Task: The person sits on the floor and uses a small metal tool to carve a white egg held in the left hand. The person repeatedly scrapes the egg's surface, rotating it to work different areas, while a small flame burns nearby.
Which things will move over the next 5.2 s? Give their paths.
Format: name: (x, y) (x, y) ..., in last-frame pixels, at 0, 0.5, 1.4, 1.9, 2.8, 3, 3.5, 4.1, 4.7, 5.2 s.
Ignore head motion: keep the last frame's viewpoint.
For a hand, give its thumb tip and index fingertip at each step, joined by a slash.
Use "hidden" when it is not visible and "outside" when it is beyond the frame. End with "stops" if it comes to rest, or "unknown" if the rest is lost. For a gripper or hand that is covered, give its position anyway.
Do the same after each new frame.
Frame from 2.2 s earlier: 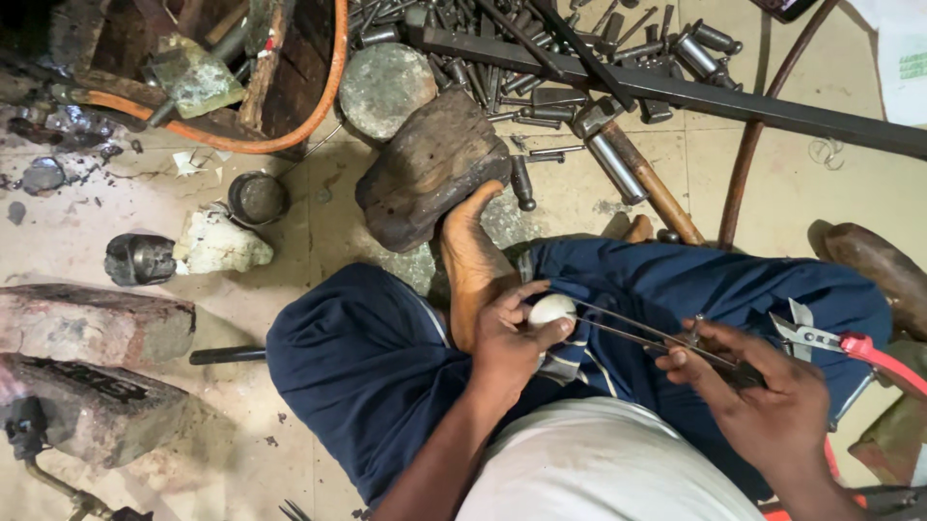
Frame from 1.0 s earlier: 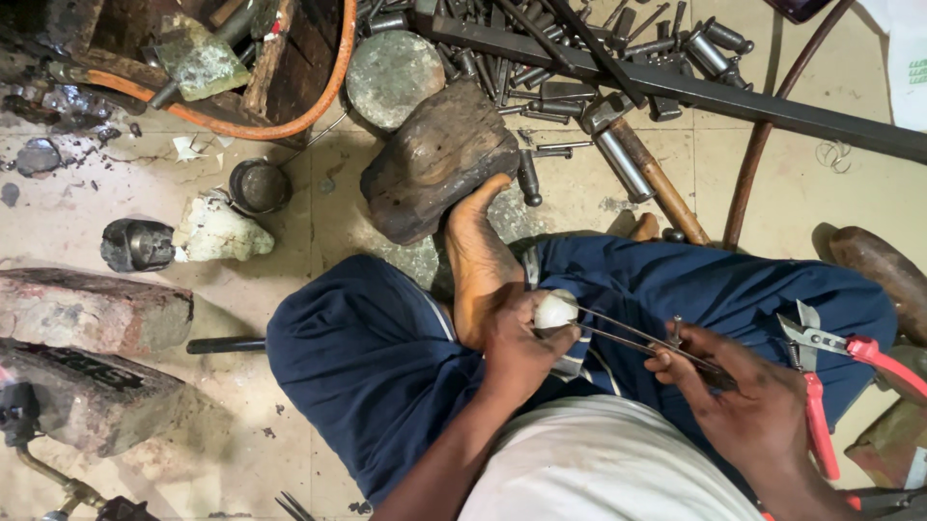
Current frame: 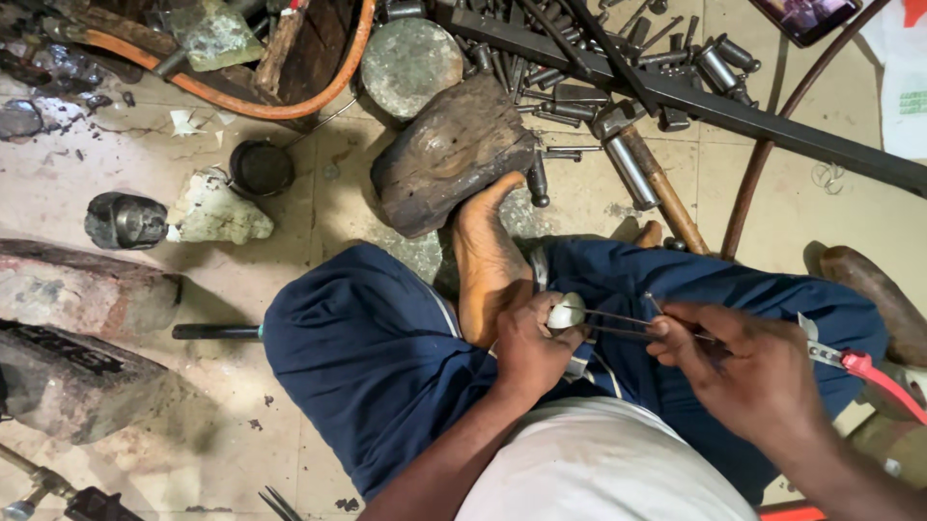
two-pronged metal divider tool: (659, 329) (668, 333) (676, 332) (676, 340) (656, 331) (648, 332) (612, 343) (651, 323) (667, 314) (710, 316)
left hand: (581, 326)/(567, 304) (583, 330)/(572, 301) (585, 330)/(572, 302) (586, 330)/(576, 307) (582, 326)/(566, 297) (580, 328)/(563, 293) (576, 328)/(568, 298) (581, 329)/(567, 295) (581, 331)/(568, 298) (591, 316)/(582, 282)
right hand: (661, 325)/(664, 309) (676, 344)/(680, 304) (688, 342)/(693, 311) (690, 351)/(691, 323) (656, 338)/(662, 304) (642, 342)/(650, 310) (627, 363)/(627, 343) (648, 327)/(661, 299) (682, 309)/(686, 298) (739, 321)/(743, 304)

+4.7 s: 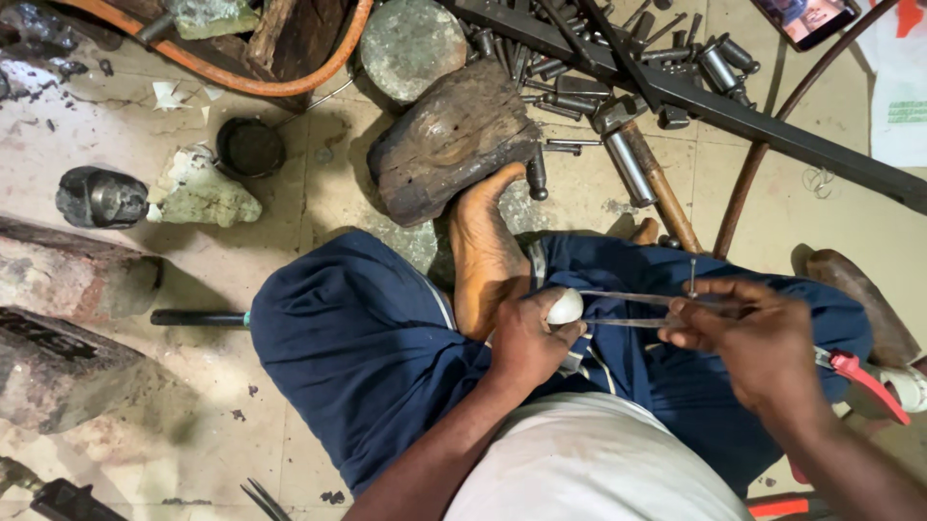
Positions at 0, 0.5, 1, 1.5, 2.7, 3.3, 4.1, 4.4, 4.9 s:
two-pronged metal divider tool: (671, 311) (714, 315) (688, 341) (688, 346) (684, 343) (685, 337) (648, 321) (639, 304) (652, 304)
left hand: (583, 326)/(570, 293) (594, 311)/(586, 277) (595, 320)/(582, 275) (596, 322)/(591, 292) (594, 320)/(590, 291) (592, 319)/(586, 289) (580, 321)/(577, 290) (579, 320)/(567, 285) (583, 323)/(565, 288)
right hand: (687, 306)/(690, 296) (744, 320)/(747, 303) (703, 352)/(709, 324) (705, 356)/(709, 329) (700, 356)/(707, 327) (699, 343)/(705, 316) (646, 333)/(646, 300) (642, 306)/(647, 280) (661, 301)/(670, 277)

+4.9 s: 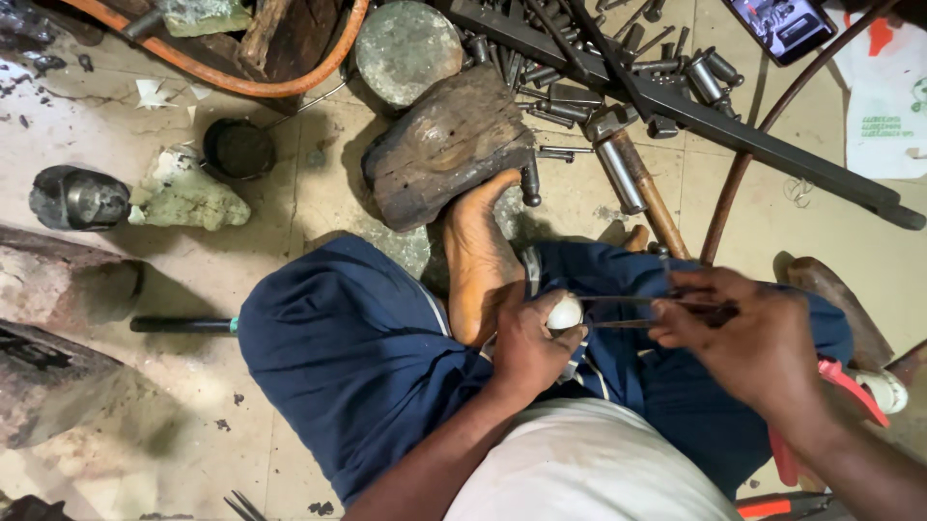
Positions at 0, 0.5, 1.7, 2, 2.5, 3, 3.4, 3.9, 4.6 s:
two-pronged metal divider tool: (655, 311) (633, 327) (689, 358) (689, 353) (688, 354) (686, 353) (688, 359) (687, 362) (648, 345)
left hand: (584, 329)/(566, 294) (579, 329)/(566, 294) (593, 327)/(579, 281) (595, 331)/(584, 286) (597, 332)/(588, 287) (597, 330)/(587, 287) (601, 331)/(590, 288) (599, 332)/(590, 288) (585, 327)/(575, 289)
right hand: (665, 309)/(672, 284) (640, 339)/(644, 308) (706, 365)/(712, 342) (705, 361)/(711, 341) (703, 363)/(709, 341) (705, 362)/(710, 341) (704, 371)/(713, 348) (698, 376)/(710, 350) (647, 359)/(650, 334)

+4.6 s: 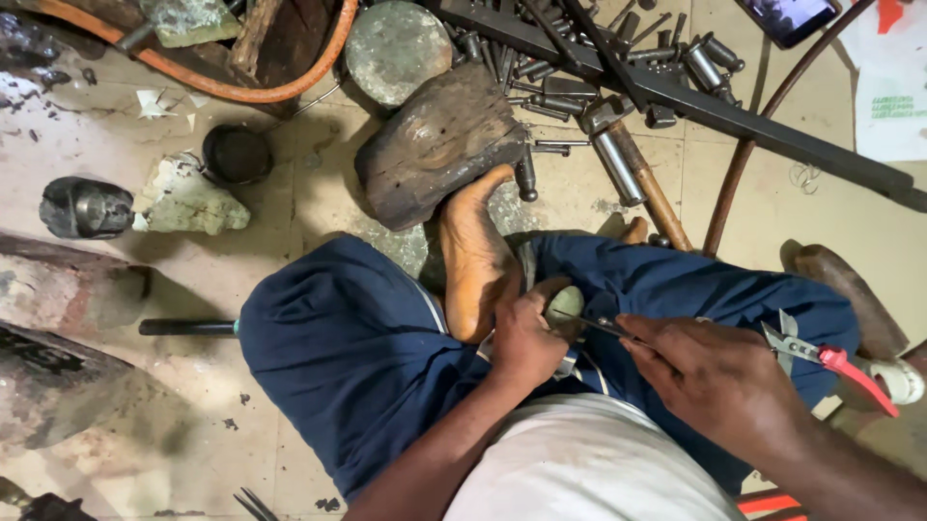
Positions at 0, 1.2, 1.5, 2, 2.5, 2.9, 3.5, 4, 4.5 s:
two-pronged metal divider tool: (630, 336) (579, 351) (633, 309) (683, 328) (701, 337) (682, 349) (668, 361) (667, 363) (647, 349)
left hand: (575, 320)/(563, 282) (576, 321)/(563, 286) (576, 321)/(559, 283) (582, 321)/(563, 291) (594, 316)/(578, 303) (581, 325)/(568, 293) (577, 332)/(575, 302) (580, 334)/(572, 301) (573, 331)/(568, 299)
right hand: (629, 351)/(631, 324) (631, 392)/(592, 357) (644, 316)/(646, 285) (700, 329)/(704, 318) (723, 343)/(734, 326) (700, 363)/(710, 345) (682, 373)/(691, 352) (678, 375)/(692, 352) (647, 357)/(659, 335)

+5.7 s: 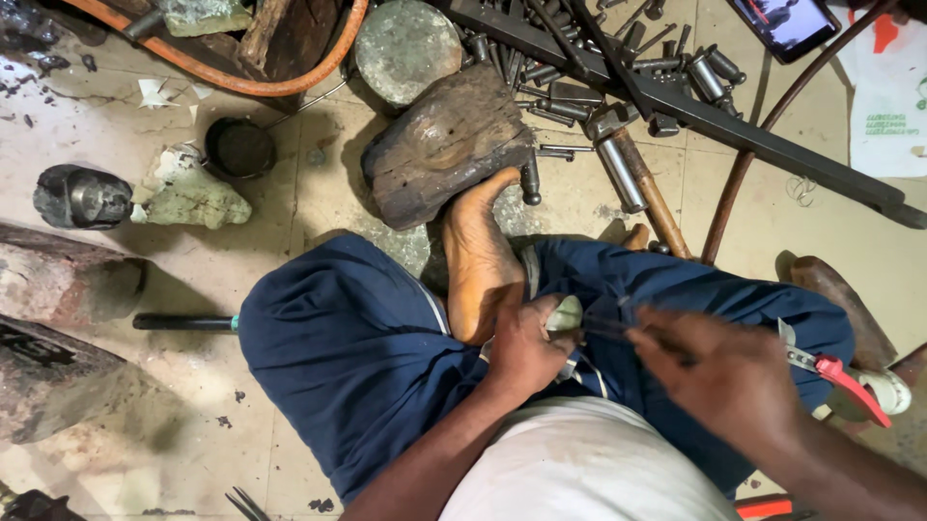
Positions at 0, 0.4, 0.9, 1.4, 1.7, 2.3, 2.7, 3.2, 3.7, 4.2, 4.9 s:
two-pronged metal divider tool: (640, 331) (667, 323) (590, 359) (664, 328) (679, 341) (690, 337) (671, 359) (672, 360) (666, 357) (620, 333) (596, 357)
left hand: (575, 332)/(566, 298) (576, 331)/(565, 300) (572, 330)/(568, 302) (577, 333)/(565, 300) (588, 328)/(577, 283) (587, 321)/(578, 280) (586, 330)/(578, 291) stops
right hand: (642, 343)/(645, 313) (676, 316)/(686, 304) (628, 406)/(599, 373) (678, 323)/(684, 315) (696, 342)/(700, 334) (708, 348)/(721, 329) (684, 373)/(697, 346) (686, 373)/(697, 348) (668, 365)/(679, 340) (634, 344)/(642, 319) (639, 401)/(608, 365)

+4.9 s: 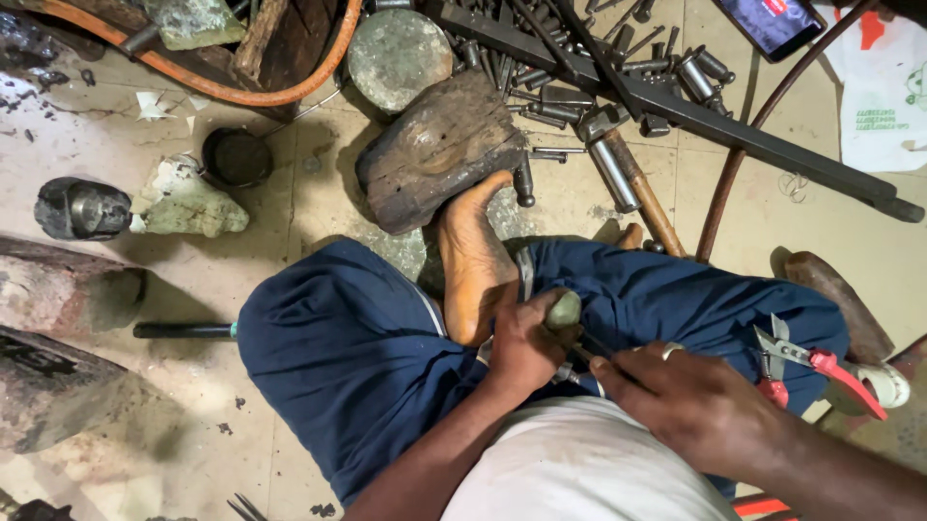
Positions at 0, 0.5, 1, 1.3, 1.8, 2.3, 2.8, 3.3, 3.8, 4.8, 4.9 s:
white egg-shaped piece: (563, 308) (561, 308) (584, 295) (561, 306) stops
two-pronged metal divider tool: (589, 355) (663, 316) (720, 319) (703, 332) (670, 349) (657, 353) (656, 353) (642, 346) (588, 334) (582, 345) (617, 326)
left hand: (574, 326)/(567, 293) (579, 328)/(570, 299) (594, 315)/(577, 271) (579, 318)/(561, 290) (571, 326)/(563, 301) (568, 328)/(563, 302) (569, 327)/(566, 303) (571, 323)/(554, 294) stops
right hand: (633, 397)/(601, 362) (677, 310)/(685, 298) (751, 321)/(763, 308) (719, 333)/(732, 318) (684, 363)/(694, 339) (669, 369)/(681, 344) (668, 367)/(679, 342) (643, 354)/(654, 330) (615, 354)/(611, 328) (611, 367)/(604, 348) (627, 338)/(633, 315)

